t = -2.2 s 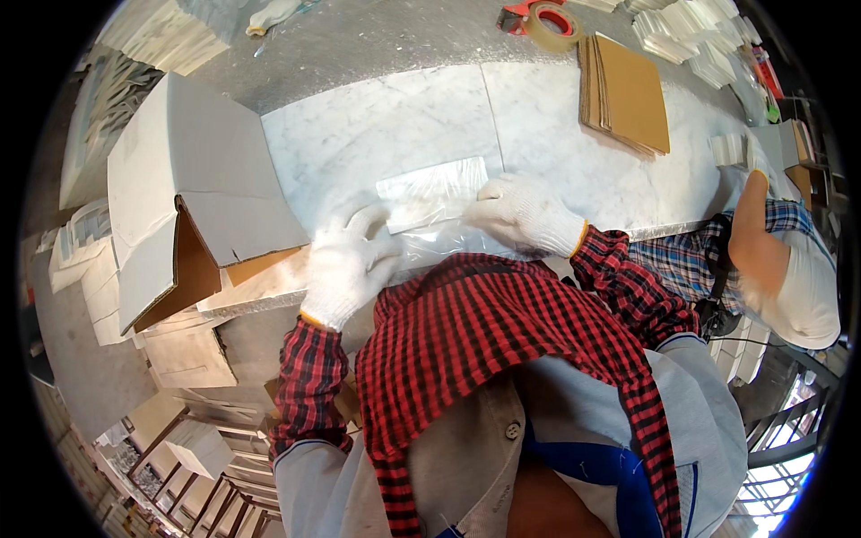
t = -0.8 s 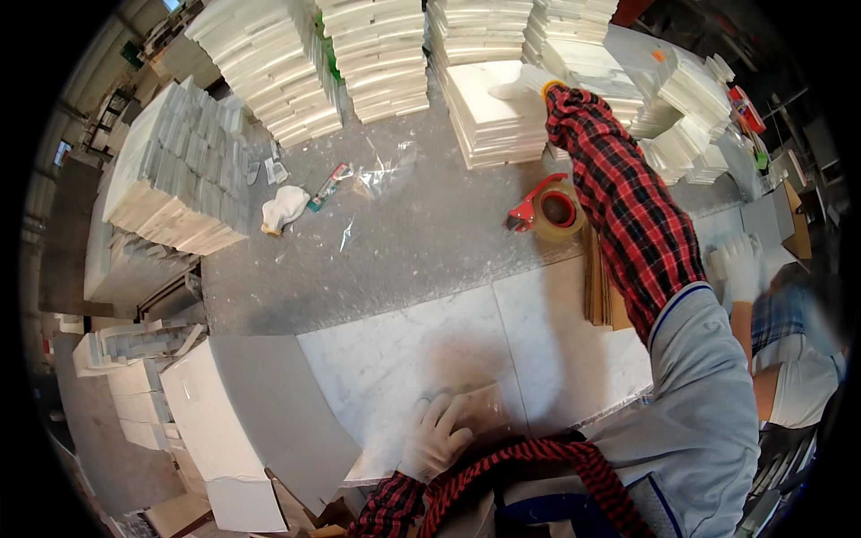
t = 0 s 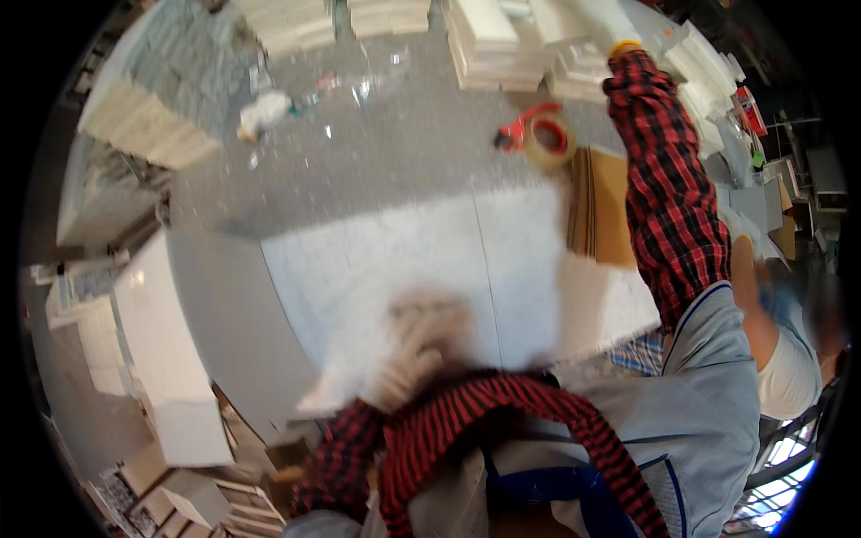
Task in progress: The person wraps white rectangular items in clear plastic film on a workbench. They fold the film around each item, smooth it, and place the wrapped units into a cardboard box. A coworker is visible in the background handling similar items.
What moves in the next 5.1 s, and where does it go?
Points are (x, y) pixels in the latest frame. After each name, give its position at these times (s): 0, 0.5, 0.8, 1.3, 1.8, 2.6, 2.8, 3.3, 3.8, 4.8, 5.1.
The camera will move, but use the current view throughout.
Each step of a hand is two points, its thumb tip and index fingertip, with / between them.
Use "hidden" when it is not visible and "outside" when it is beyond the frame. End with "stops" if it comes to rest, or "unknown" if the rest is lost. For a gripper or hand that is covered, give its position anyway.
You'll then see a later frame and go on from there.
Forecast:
clear plastic film sheet: (433, 330) (445, 412) (445, 412) (445, 412) (445, 412) (445, 412) (445, 412) (445, 412) (445, 382) (453, 488) (447, 385)
white rectangular tile: (565, 16) (433, 321) (422, 329) (425, 328) (425, 336) (432, 354) (432, 361) (433, 350) stops
left hand: (438, 360)/(433, 355) (434, 385)/(436, 380) (416, 416)/(421, 408) (411, 334)/(400, 305) (416, 342)/(407, 318) (415, 354)/(410, 325) (417, 361)/(374, 309) (367, 341)/(362, 310) (396, 403)/(419, 381) (429, 404)/(432, 394) (372, 273)/(372, 259)
right hand: outside (429, 308)/(421, 294) (426, 323)/(405, 284) (441, 334)/(411, 294) (437, 338)/(414, 297) (446, 354)/(422, 314) (450, 354)/(450, 291) (503, 304)/(482, 290) (462, 393)/(458, 380) (526, 355)/(472, 396) (548, 243)/(513, 223)

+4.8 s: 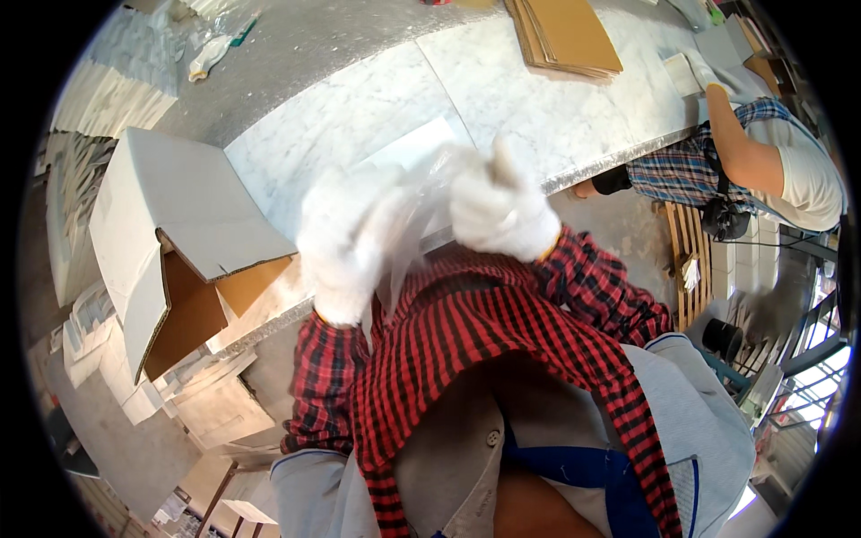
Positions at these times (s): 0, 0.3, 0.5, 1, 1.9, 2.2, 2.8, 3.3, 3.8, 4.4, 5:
clear plastic film sheet: (417, 215) (369, 65) (382, 97) (370, 106) (364, 82) (360, 110) (361, 119) (382, 114) (360, 118) stops
left hand: (398, 195)/(396, 176) (314, 86)/(319, 90) (323, 85)/(328, 92) (322, 97)/(324, 98) (302, 76)/(312, 76) (314, 97)/(302, 103) (374, 149)/(381, 117) (375, 127)/(398, 131) (305, 137)/(280, 126) (368, 165)/(386, 160) (373, 158)/(392, 146)
right hand: (498, 117)/(442, 157) outside outside/(406, 1) (408, 109)/(408, 78) (394, 80)/(387, 80) (384, 104)/(390, 97) (381, 114)/(387, 101) (410, 60)/(416, 41) (420, 149)/(409, 145) (420, 149)/(407, 141) outside

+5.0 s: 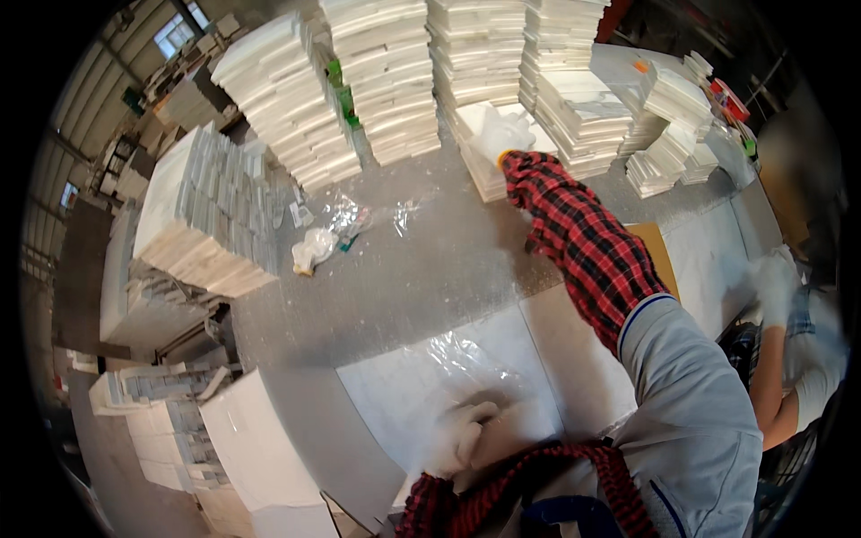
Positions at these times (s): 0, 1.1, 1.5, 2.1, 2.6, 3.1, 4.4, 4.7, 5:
clear plastic film sheet: (464, 363) (464, 363) (464, 363) (464, 363) (479, 374) (513, 461) (501, 437) stops
white rectangular tile: (484, 126) (503, 448) (501, 437) stops
left hand: (482, 425)/(494, 408) (490, 442)/(480, 392) (482, 450)/(476, 403) (433, 437)/(426, 414) (466, 424)/(409, 393) (473, 480)/(435, 429) (503, 466)/(509, 452) (487, 479)/(491, 465) (480, 485)/(486, 475)
right hand: (463, 139)/(495, 110) (528, 452)/(496, 430) (532, 439)/(497, 406) (517, 383)/(523, 335) (484, 304)/(470, 298) (572, 430)/(548, 405) (570, 352)/(557, 320) (515, 162)/(536, 126) (512, 157)/(530, 129)

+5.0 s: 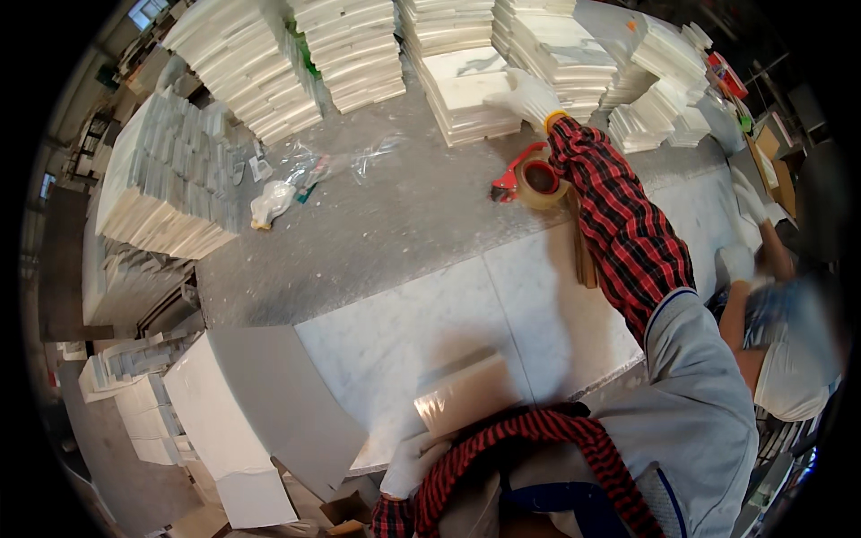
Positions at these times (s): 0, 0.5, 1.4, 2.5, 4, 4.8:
clear plastic film sheet: (457, 397) (457, 397) (457, 397) (457, 397) (454, 340) (453, 348)
white rectangular tile: (476, 90) (482, 89) (484, 233) (465, 388) (465, 402) (465, 402)
left hand: (445, 445)/(451, 434) (445, 446)/(451, 433) (432, 454)/(440, 445) (407, 405)/(385, 368) (418, 364)/(425, 353) (426, 369)/(423, 368)
right hand: (484, 100)/(506, 72) (491, 107)/(508, 73) (495, 268)/(475, 194) (544, 332)/(501, 328) (494, 324)/(492, 294) (492, 339)/(482, 317)

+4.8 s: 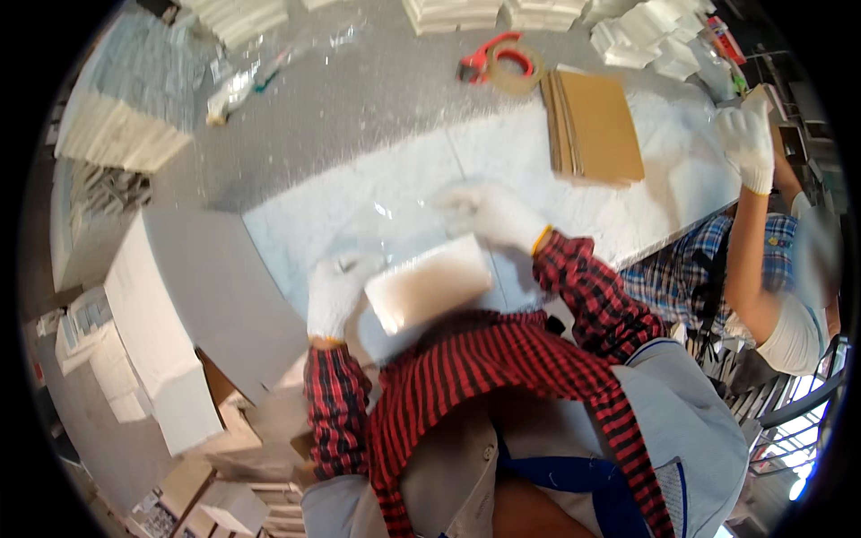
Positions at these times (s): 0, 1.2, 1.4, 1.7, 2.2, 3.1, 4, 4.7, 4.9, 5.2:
clear plastic film sheet: (408, 235) (411, 295) (411, 261) (414, 218) (405, 199) (394, 214) (421, 271) (448, 252) (434, 252) (433, 246)
white rectangular tile: hidden outside (473, 187) (437, 325) (410, 293) (417, 291) (427, 294) stops
left hand: (378, 260)/(376, 263) (374, 275)/(375, 280) (371, 261)/(369, 266) (372, 246)/(371, 251) (377, 242)/(378, 248) (343, 240)/(355, 236) (331, 345)/(323, 327) (438, 278)/(429, 232) (414, 279)/(387, 223) (420, 282)/(385, 224)
right hand: (451, 228)/(440, 204) outside (490, 253)/(453, 145) (441, 375)/(409, 313) (417, 334)/(381, 280) (432, 289)/(410, 199) (482, 325)/(476, 327) (495, 331)/(471, 322) (497, 303)/(460, 276) (463, 260)/(437, 233)

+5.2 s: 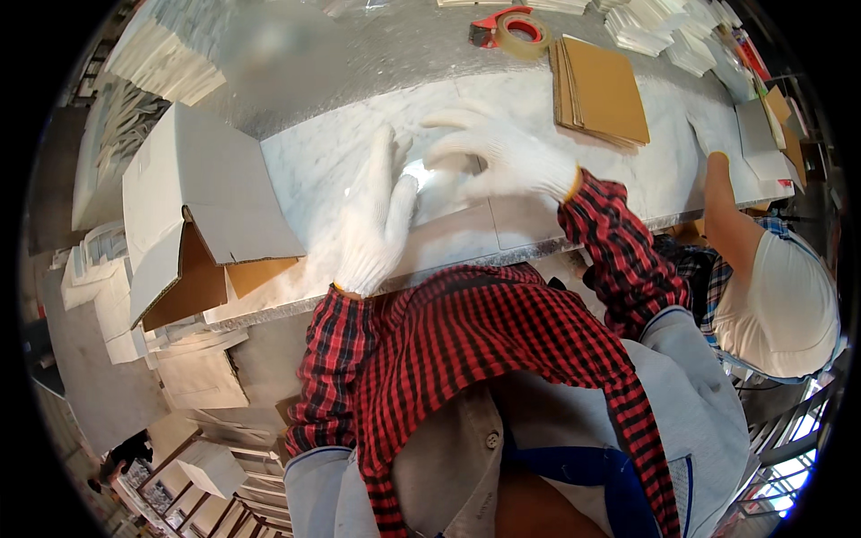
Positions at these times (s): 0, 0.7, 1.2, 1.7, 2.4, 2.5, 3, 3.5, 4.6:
clear plastic film sheet: (437, 192) (444, 197) (425, 222) (421, 220) (426, 211) (423, 209) (416, 207) (419, 205) (424, 216)
left hand: (409, 184)/(385, 132) (422, 213)/(428, 180) (364, 255)/(382, 239) (344, 299)/(346, 281) (434, 224)/(412, 163) (424, 225)/(401, 164) (421, 240)/(393, 155) (406, 228)/(394, 160) (389, 209)/(369, 187)
right hand: (459, 183)/(434, 150) (481, 194)/(471, 185) (496, 231)/(495, 223) (495, 225)/(493, 221) (434, 224)/(428, 163) (420, 226)/(402, 156) (439, 228)/(409, 162) (438, 213)/(418, 165) (442, 169)/(457, 162)

